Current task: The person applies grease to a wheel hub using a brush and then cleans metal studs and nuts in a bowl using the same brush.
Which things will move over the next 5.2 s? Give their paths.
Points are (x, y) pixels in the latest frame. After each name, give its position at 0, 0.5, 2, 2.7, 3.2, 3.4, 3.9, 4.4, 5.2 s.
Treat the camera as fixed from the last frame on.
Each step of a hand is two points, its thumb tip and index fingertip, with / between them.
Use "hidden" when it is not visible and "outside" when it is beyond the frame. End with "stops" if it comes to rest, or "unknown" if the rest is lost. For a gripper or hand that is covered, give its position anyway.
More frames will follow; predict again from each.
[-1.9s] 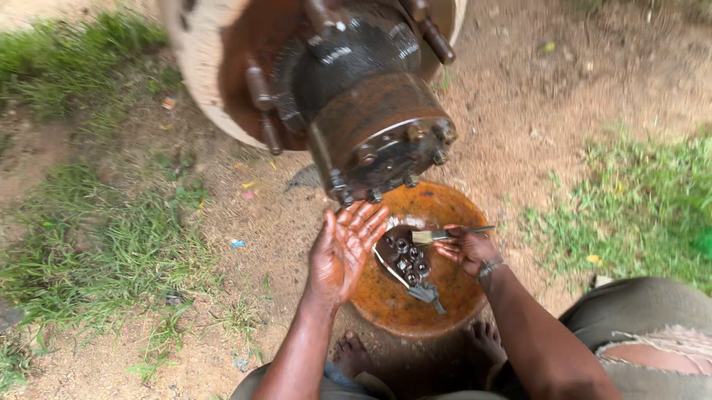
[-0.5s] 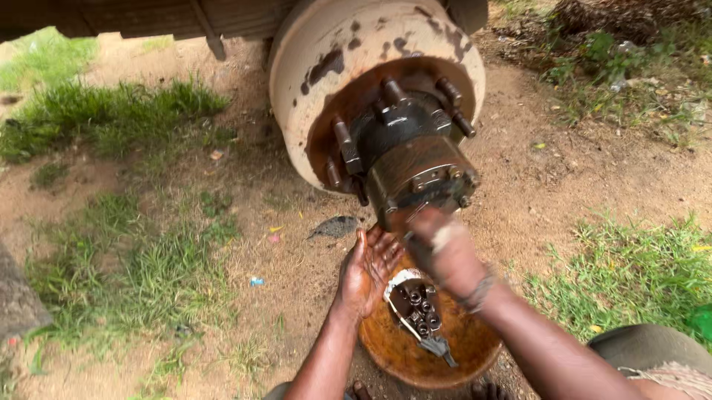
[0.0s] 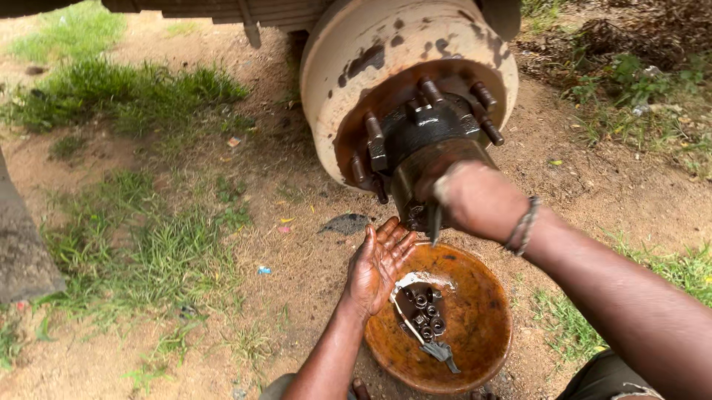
dark-handled paintbrush: (434, 216) (421, 238) (445, 258) (449, 263) (478, 240) (459, 244) (477, 249) (509, 222) (466, 229)
right hand: (439, 200)/(427, 207) (444, 205)/(457, 219) (441, 233)/(435, 231) (464, 243)/(446, 230) (474, 225)/(468, 218) (459, 235)/(455, 233) (463, 236)/(454, 233) (483, 207)/(484, 210) (485, 205)/(484, 198)

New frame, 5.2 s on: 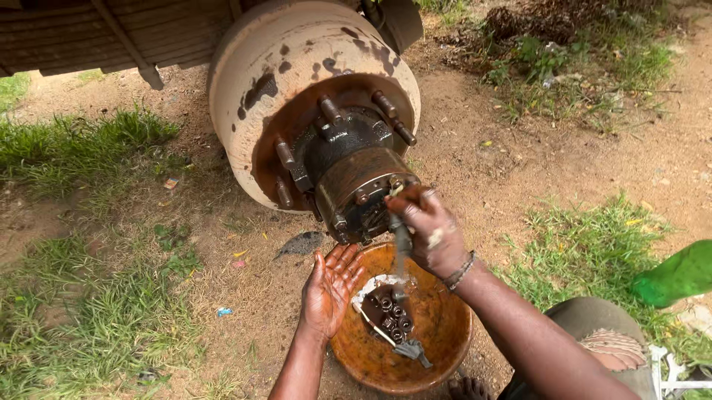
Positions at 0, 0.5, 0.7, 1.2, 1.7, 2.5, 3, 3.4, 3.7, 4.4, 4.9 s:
dark-handled paintbrush: (399, 236) (429, 206) (438, 184) (432, 233) (415, 243) (427, 220) (390, 262) (399, 264) (411, 261) (430, 229) (415, 241)
right hand: (411, 209)/(410, 202) (413, 193)/(416, 194) (418, 185)/(419, 180) (420, 216)/(414, 207) (412, 208)/(404, 206) (382, 210)/(380, 214) (384, 240)/(371, 233) (392, 244)/(376, 235) (402, 241)/(395, 235) (416, 226)/(412, 227) (394, 240)/(389, 240)

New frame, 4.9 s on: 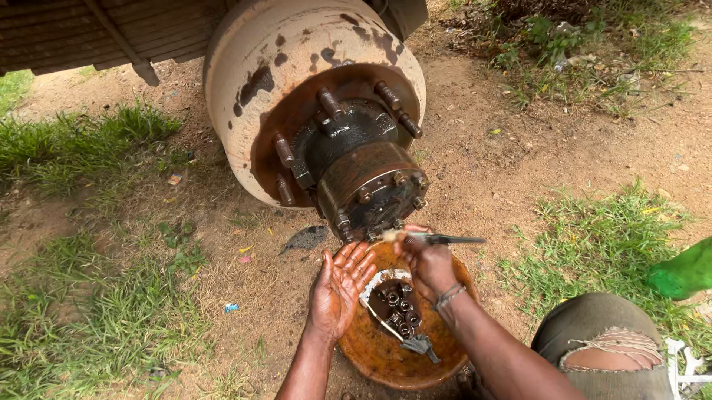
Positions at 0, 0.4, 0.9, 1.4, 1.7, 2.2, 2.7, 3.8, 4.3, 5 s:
dark-handled paintbrush: (428, 238) (397, 243) (403, 234) (407, 233) (420, 250) (433, 299) (426, 308) (426, 303) hidden hidden
white toothbrush: (382, 322) (382, 322) (382, 322) (382, 322) (382, 322) (382, 322) (382, 322) (391, 304) (415, 299) (400, 295)
left hand: (324, 252)/(354, 242) (326, 253)/(354, 245) (326, 256)/(356, 245) (328, 253)/(357, 243) (322, 254)/(351, 241) (324, 253)/(355, 246) (327, 255)/(354, 253) (331, 279)/(345, 278) (348, 310)/(353, 304) (370, 289)/(380, 292)
right hand: (406, 238)/(401, 238) (393, 227)/(393, 222) (393, 223)/(391, 229) (392, 225)/(390, 221) (407, 252)/(404, 250) (428, 318)/(439, 317) (436, 309)/(438, 314) (410, 307)/(400, 329) (419, 313)/(421, 309) (410, 298)/(411, 305)

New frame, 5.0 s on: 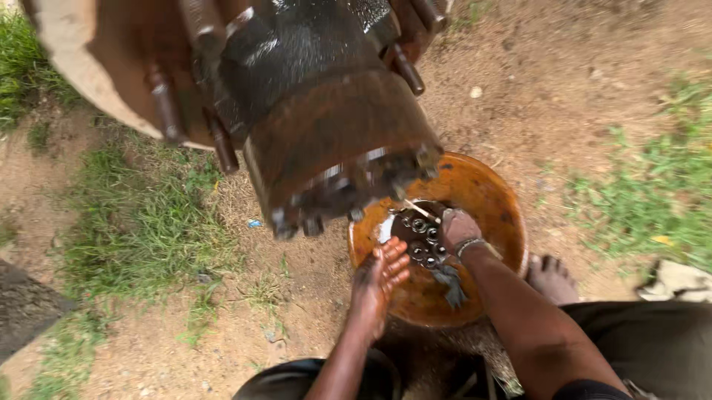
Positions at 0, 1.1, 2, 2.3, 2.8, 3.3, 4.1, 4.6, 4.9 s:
white toothbrush: (432, 218) (405, 278) (402, 270) (386, 297) (391, 281) (390, 282) (408, 301) (382, 294) (391, 284)
large dark metal nut: hidden (364, 243) (358, 252) (359, 252) (356, 242) (365, 242) (371, 246) (358, 271) (370, 246)
left hand: (376, 246)/(395, 238) (349, 232)/(369, 231) (340, 225)/(361, 231) (338, 228)/(358, 226) (328, 227)/(353, 223) (345, 229)/(360, 223) (352, 243)/(369, 226) (342, 252)/(364, 227) (352, 243)/(373, 228)
right hand: (447, 216)/(448, 221) (427, 281)/(412, 247) (422, 273)/(422, 262) (414, 280)/(398, 271) (427, 274)/(395, 247) (410, 270)/(399, 257) (403, 274)/(384, 251) (407, 280)/(392, 275) (409, 263)/(394, 253)

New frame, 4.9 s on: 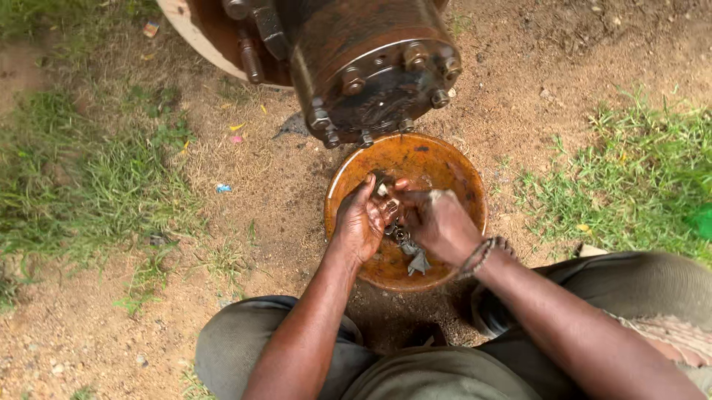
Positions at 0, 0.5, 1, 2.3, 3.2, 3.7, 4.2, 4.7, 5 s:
white toothbrush: (406, 211) (404, 235) (406, 214) (412, 217) (419, 205) (404, 214) (412, 221) (420, 229) (420, 229)
large dark metal nut: (383, 187) (376, 186) (377, 201) (371, 203) (369, 196) (373, 196) (372, 201) (379, 191) (380, 207)
left hand: (370, 179)/(385, 174) (365, 178)/(375, 177) (368, 185)/(374, 187) (357, 186)/(370, 190) (355, 188)/(366, 191) (361, 177)/(372, 180) (360, 178)/(377, 182) (369, 183)/(381, 172) (368, 177)/(378, 171)
right hand: (414, 207)/(399, 200) (408, 219)/(397, 215) (415, 212)/(415, 221) (429, 216)/(433, 228) (421, 214)/(420, 211) (417, 223)/(386, 202) (407, 230)/(389, 219) (401, 228)/(381, 211) (401, 230)/(388, 220)

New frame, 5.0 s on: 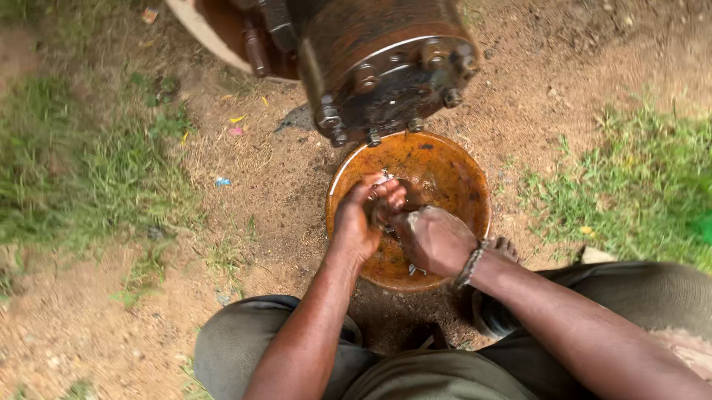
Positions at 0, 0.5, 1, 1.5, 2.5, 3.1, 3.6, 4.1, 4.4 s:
white toothbrush: (421, 231) (420, 231) (420, 230) (417, 234) (412, 242) (406, 212) (417, 223) (400, 230) (397, 217)
large dark metal nut: (380, 208) (379, 205) (387, 187) (379, 204) (371, 203) (371, 197) (374, 191) (370, 203) (376, 198)
left hand: (369, 177)/(379, 171) (372, 176)/(377, 176) (380, 181)/(378, 162) (362, 176)/(382, 178) (362, 175)/(370, 187) (361, 178)/(371, 193) (361, 174)/(365, 185) (361, 175)/(367, 182) (364, 175)/(378, 182)
right hand: (401, 232)/(388, 222) (411, 232)/(389, 220) (408, 218)/(392, 201) (411, 229)/(402, 224) (413, 217)/(399, 202) (421, 219)/(413, 219) (422, 225)/(407, 213) (408, 236)/(394, 223) (397, 223)/(383, 213)

